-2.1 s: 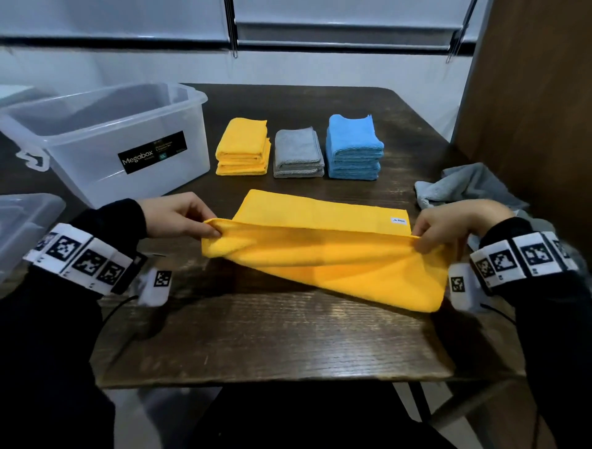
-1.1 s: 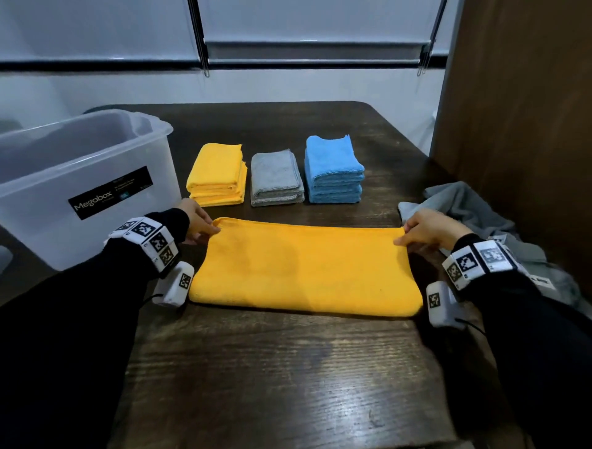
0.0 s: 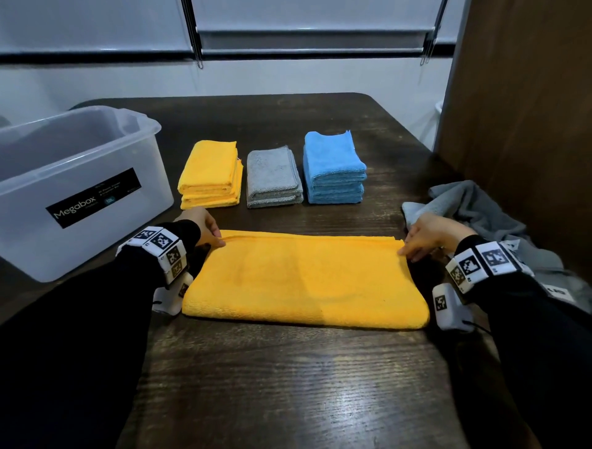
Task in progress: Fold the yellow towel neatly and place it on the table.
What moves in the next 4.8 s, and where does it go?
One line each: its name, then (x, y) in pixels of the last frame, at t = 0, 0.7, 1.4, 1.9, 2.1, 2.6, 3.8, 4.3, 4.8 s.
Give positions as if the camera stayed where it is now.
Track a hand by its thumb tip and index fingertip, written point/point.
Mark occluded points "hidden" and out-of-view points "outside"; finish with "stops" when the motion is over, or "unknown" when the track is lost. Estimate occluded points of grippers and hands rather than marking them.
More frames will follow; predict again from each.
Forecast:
yellow towel: (307, 279) (306, 278) (289, 273) (307, 265) (312, 260) (290, 274) (251, 278) stops
left hand: (226, 243)/(218, 241) (231, 237)/(233, 231) (229, 233)/(222, 216) (217, 283)/(195, 243) (206, 263)/(189, 271) (201, 323)/(174, 311) (185, 293)/(191, 270) stops
right hand: (400, 255)/(405, 255) (386, 242)/(381, 233) (338, 232)/(336, 210) (355, 283)/(350, 231) (380, 250)/(400, 227) (367, 265)/(379, 239) (277, 275)/(284, 272) (263, 267)/(270, 271) (276, 296)/(260, 234)

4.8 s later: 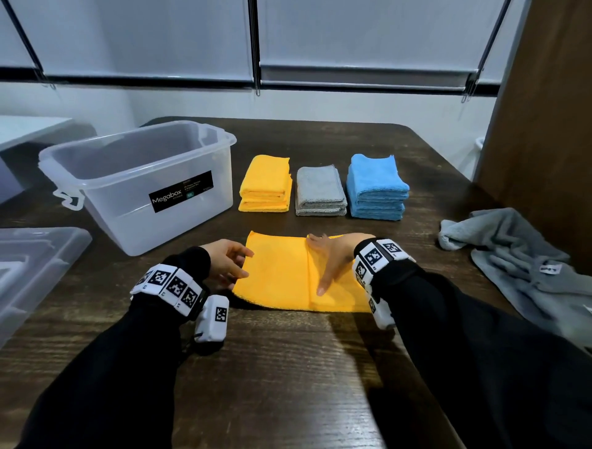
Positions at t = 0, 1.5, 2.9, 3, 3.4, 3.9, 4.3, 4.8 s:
yellow towel: (298, 273) (342, 251) (347, 270) (348, 269) (347, 270) (342, 260) (308, 175) (276, 145)
left hand: (243, 279)/(253, 261) (380, 300)/(378, 278) (318, 285)/(323, 228) (317, 286)/(319, 229) (331, 259)/(314, 232) (321, 265)/(309, 264) (291, 179)/(288, 176) (256, 151)/(258, 136)
right hand: (322, 290)/(309, 236) (355, 244)/(351, 231) (367, 297)/(348, 233) (371, 296)/(352, 234) (363, 283)/(345, 234) (354, 259)/(364, 256) (325, 172)/(327, 175) (290, 152)/(289, 147)

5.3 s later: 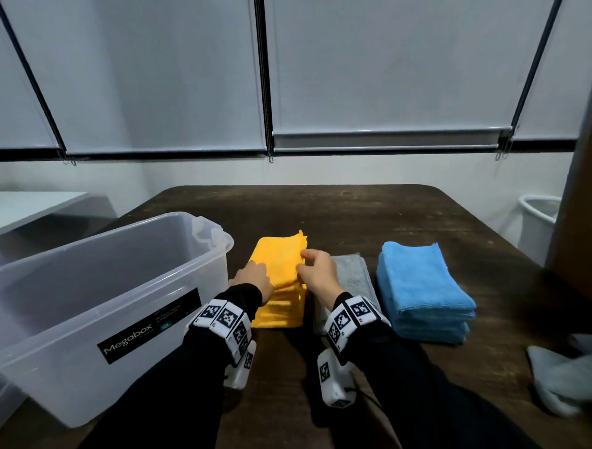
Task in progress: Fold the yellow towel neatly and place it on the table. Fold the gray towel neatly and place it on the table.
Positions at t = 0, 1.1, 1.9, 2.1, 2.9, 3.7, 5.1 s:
yellow towel: (279, 259) (276, 274) stops
gray towel: (562, 378) outside (461, 403) (447, 398) (343, 357) (340, 383) (285, 344)
left hand: (264, 275)/(260, 275) (521, 416)/(519, 404) outside outside (317, 375)/(329, 385) (327, 370)/(329, 378) (192, 319)/(197, 355)
right hand: (302, 266)/(306, 253) outside outside outside/(475, 413) outside outside/(411, 383) (425, 407)/(431, 423)

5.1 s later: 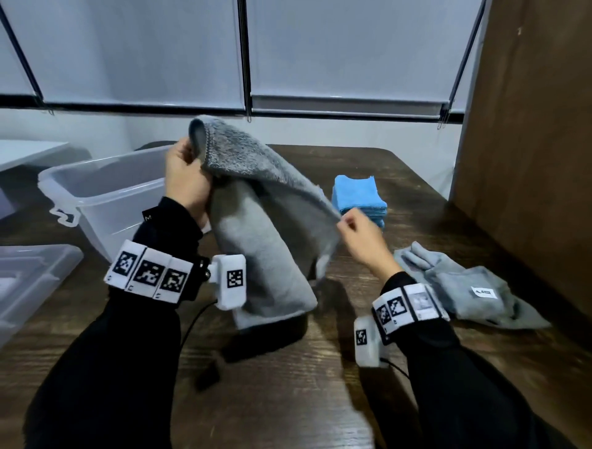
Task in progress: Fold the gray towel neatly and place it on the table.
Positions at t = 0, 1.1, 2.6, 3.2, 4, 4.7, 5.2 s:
gray towel: (264, 222) (309, 193) (295, 306) (294, 313) (289, 325) (290, 323) (288, 309)
left hand: (225, 148)/(233, 146) (175, 118)/(190, 117) (230, 258)/(214, 219) (232, 297)/(248, 273) (217, 265)/(217, 267) (234, 278)/(225, 249) (251, 295)/(241, 261)
right hand: (337, 223)/(338, 229) (470, 101)/(468, 110) (362, 248)/(367, 245) (354, 296)/(340, 270) (356, 283)/(371, 269) (353, 296)/(359, 279) (350, 279)/(354, 251)

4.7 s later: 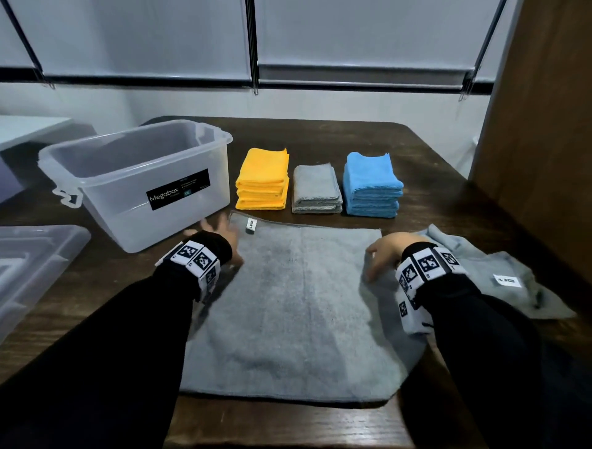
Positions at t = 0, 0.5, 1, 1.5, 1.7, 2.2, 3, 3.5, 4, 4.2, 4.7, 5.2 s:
gray towel: (301, 307) (298, 294) (299, 273) (302, 261) (303, 263) (312, 312) (304, 290) (303, 288) (303, 287) (302, 286) (302, 283) (310, 272)
left hand: (243, 261)/(233, 231) (261, 279)/(250, 243) (354, 359)/(342, 338) (341, 316)/(329, 290) (273, 320)/(275, 309) (225, 313)/(238, 314) (221, 256)/(209, 253) (216, 254)/(209, 247) (231, 251)/(219, 250) (227, 249)/(220, 241) (221, 241)/(222, 242) (275, 276)/(278, 244)
right hand: (366, 282)/(372, 264) (363, 264)/(367, 234) (390, 275)/(387, 260) (370, 286)/(382, 281) (400, 262)/(390, 262) (415, 322)/(413, 329) (393, 254)/(392, 254) (386, 250)/(390, 253) (369, 255)/(378, 251) (367, 248)/(375, 244) (379, 239)/(381, 240) (340, 271)/(332, 240)

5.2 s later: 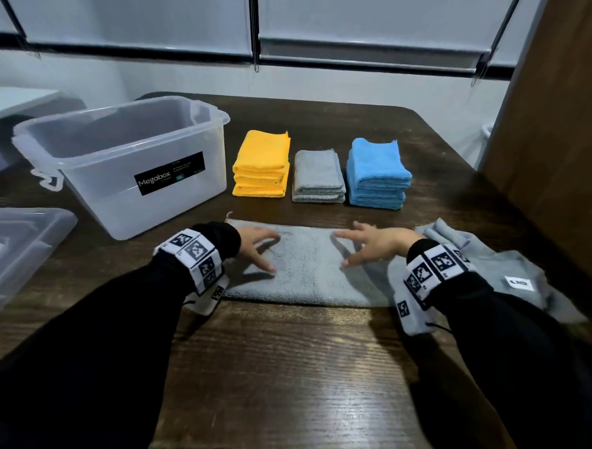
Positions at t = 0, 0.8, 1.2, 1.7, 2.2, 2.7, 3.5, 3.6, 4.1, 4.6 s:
gray towel: (310, 266) (309, 266) (290, 264) (270, 261) (266, 260) (274, 261) (321, 253) (319, 255) (321, 248) (323, 266)
left hand: (273, 270)/(276, 235) (231, 265)/(217, 264) (222, 242)/(217, 254) (224, 248)/(209, 253) (224, 250)/(210, 253) (224, 247)/(215, 253) (336, 258)/(328, 242) (343, 287)/(333, 263) (343, 270)/(336, 271) (327, 260)/(331, 256)
right hand: (342, 266)/(334, 232) (388, 273)/(405, 270) (343, 244)/(353, 237) (288, 271)/(293, 259) (285, 255)/(295, 244) (297, 273)/(290, 232) (333, 198)/(330, 218) (328, 217)/(334, 226) (338, 217)/(342, 207) (345, 229)/(338, 214)

